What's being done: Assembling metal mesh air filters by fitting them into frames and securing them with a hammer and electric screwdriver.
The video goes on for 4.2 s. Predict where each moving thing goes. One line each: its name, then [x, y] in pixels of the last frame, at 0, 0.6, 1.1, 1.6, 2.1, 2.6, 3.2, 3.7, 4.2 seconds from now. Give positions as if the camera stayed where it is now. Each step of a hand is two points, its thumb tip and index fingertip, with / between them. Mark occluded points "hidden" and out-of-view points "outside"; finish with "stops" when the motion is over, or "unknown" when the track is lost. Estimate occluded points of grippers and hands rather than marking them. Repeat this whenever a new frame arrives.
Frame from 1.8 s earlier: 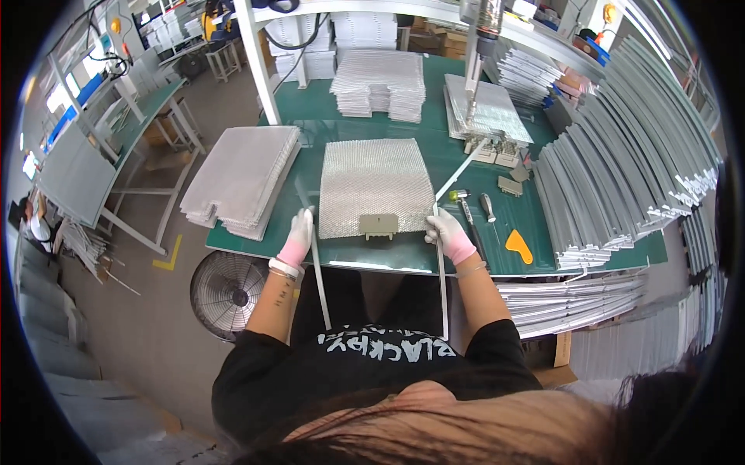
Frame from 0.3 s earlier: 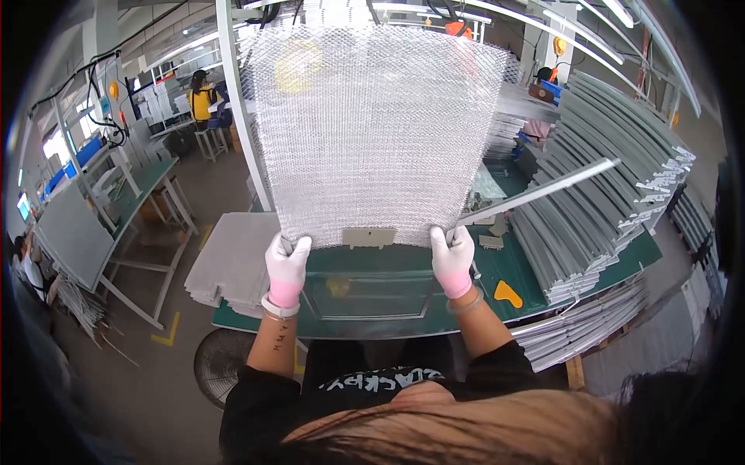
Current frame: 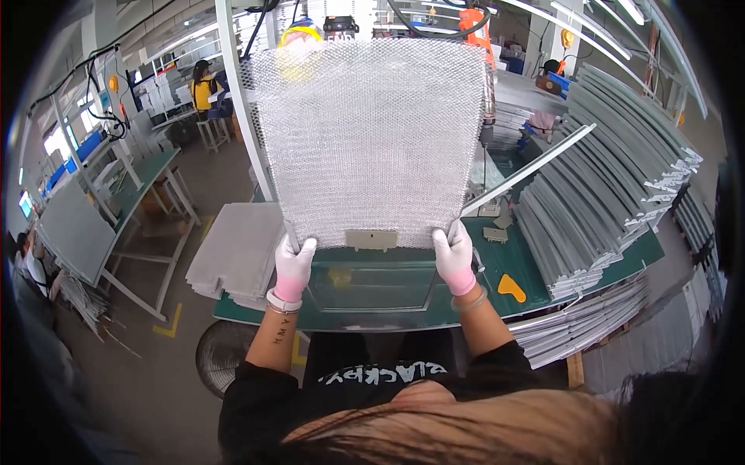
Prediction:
silver metal mesh filter panel: [370, 146] [374, 219] [377, 224] [376, 264] [378, 276] [375, 265] [379, 320] [383, 367] [382, 277]
aluminum filter frame: [372, 262] [371, 255] [375, 263] [376, 271] [378, 281] [375, 269] [380, 321] [383, 366] [384, 275]
left hand: [313, 237]/[311, 230] [305, 243]/[307, 221] [314, 245]/[310, 227] [323, 280]/[324, 270] [337, 310]/[339, 288] [300, 273]/[306, 240] [283, 345]/[321, 343] [400, 331]/[413, 312] [273, 294]/[322, 277]
right hand: [436, 229]/[435, 227] [446, 236]/[450, 247] [449, 235]/[449, 237] [432, 269]/[431, 258] [417, 304]/[412, 286] [451, 271]/[441, 246] [471, 315]/[457, 316] [468, 360]/[469, 364] [445, 264]/[444, 269]

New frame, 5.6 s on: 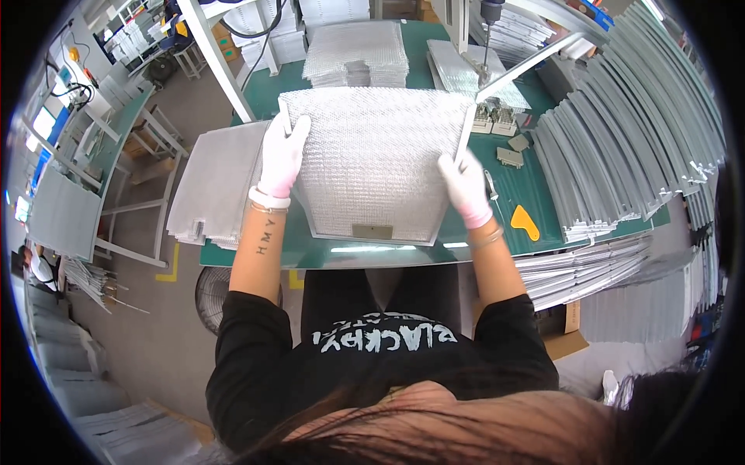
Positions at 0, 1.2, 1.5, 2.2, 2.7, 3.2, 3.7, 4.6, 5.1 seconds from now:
silver metal mesh filter panel: [375, 163] [375, 309] [376, 255] [374, 197] [385, 298] [385, 299] [372, 259] [373, 177] [378, 178]
aluminum filter frame: [375, 165] [375, 307] [379, 253] [376, 198] [384, 296] [384, 296] [374, 257] [374, 180] [378, 181]
left hand: [305, 117]/[304, 109] [408, 262]/[423, 243] [205, 251]/[291, 264] [289, 195]/[290, 199] [329, 282]/[349, 259] [334, 268]/[352, 247] [322, 241]/[316, 229] [287, 159]/[284, 162] [291, 148]/[288, 151]
right hand: [440, 158]/[438, 157] [463, 334]/[463, 326] [464, 256]/[462, 248] [472, 182]/[465, 178] [471, 305]/[474, 289] [469, 302]/[477, 287] [481, 227]/[475, 222] [461, 149]/[499, 120] [462, 151]/[534, 111]

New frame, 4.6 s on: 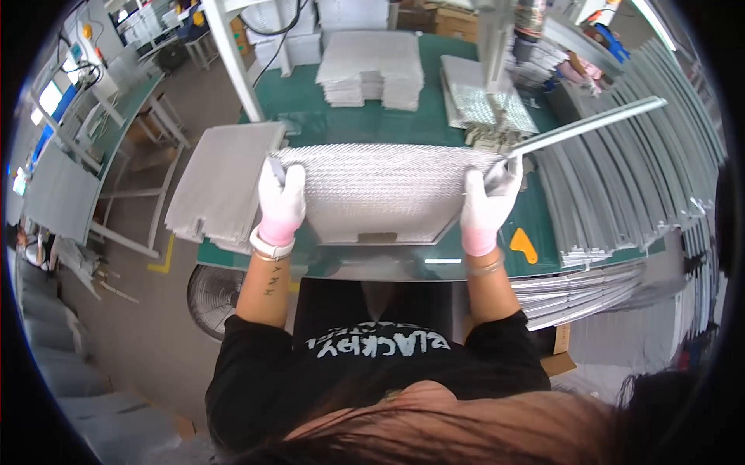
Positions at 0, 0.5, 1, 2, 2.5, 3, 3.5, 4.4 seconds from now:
silver metal mesh filter panel: [382, 192] [387, 195] [378, 212] [365, 209] [361, 203] [363, 205] [362, 206] [354, 211]
aluminum filter frame: [382, 195] [387, 197] [378, 207] [364, 205] [361, 200] [362, 201] [361, 202] [353, 208]
left hand: [295, 166]/[292, 169] [300, 155]/[297, 158] [311, 188]/[314, 179] [315, 172]/[264, 157] [288, 167]/[270, 149] [291, 168]/[274, 154] [287, 172]/[272, 160] [293, 173]/[282, 161]
right hand: [470, 171]/[509, 144] [472, 174]/[546, 139] [476, 197]/[465, 179] [402, 182]/[349, 157] [397, 176]/[345, 153] [391, 168]/[346, 155] [343, 179]/[340, 163] [344, 174]/[344, 162]

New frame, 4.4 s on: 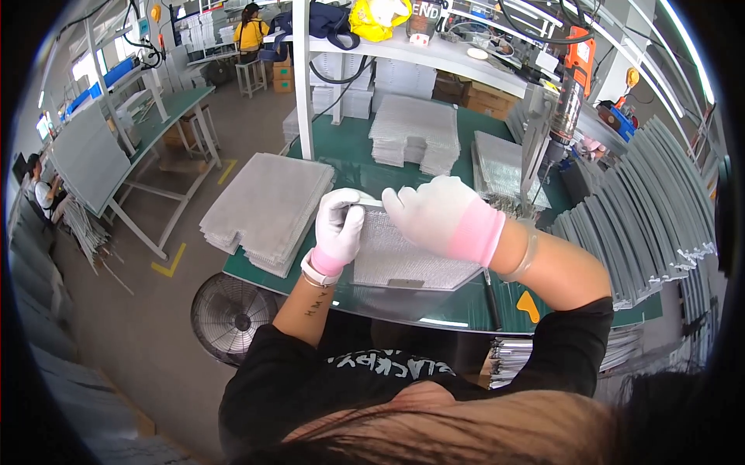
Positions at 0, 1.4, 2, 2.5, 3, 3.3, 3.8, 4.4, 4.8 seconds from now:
silver metal mesh filter panel: [407, 249] [405, 232] [390, 233] [405, 222] [399, 221] [400, 225] [396, 222] [398, 213] [399, 225]
aluminum filter frame: [407, 246] [406, 229] [390, 231] [406, 220] [399, 219] [401, 223] [397, 220] [399, 212] [399, 224]
hammer with yellow-green head: [490, 295] [490, 295] [503, 280] [600, 237] [523, 258] [496, 276] [487, 287] stops
orange electric screwdriver with screw feeder: [573, 93] [573, 93] [573, 93] [573, 93] [573, 93] [573, 93] [560, 124] [539, 135] [527, 128]
left hand: [360, 209]/[353, 197] [330, 189]/[322, 168] [465, 256]/[492, 235] [482, 240]/[466, 232] [480, 238]/[464, 229] [482, 245]/[464, 240] [482, 234]/[469, 237] [481, 243]/[473, 240] [479, 252]/[477, 240]
right hand: [406, 218]/[408, 208] [502, 223]/[503, 210] [501, 305]/[503, 294] [571, 288]/[587, 248] [528, 301]/[529, 268] [496, 284]/[508, 258] [558, 89]/[560, 79] [531, 130]/[513, 91] [527, 144]/[484, 102]

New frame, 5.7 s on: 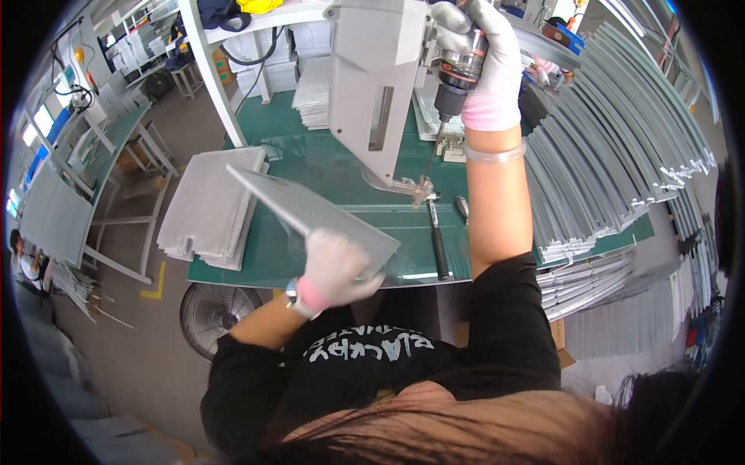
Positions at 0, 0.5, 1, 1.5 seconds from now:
silver metal mesh filter panel: [326, 221] [344, 275] [384, 305] [382, 307]
aluminum filter frame: [326, 221] [344, 275] [384, 302] [382, 304]
orange electric screwdriver with screw feeder: [466, 49] [447, 64] [451, 129] [463, 148]
left hand: [372, 277]/[352, 274] [314, 256]/[301, 232] [384, 288]/[375, 277] [382, 294]/[371, 287]
right hand: [497, 18]/[490, 3] [446, 52]/[418, 23] [431, 133]/[430, 86] [438, 163]/[443, 104]

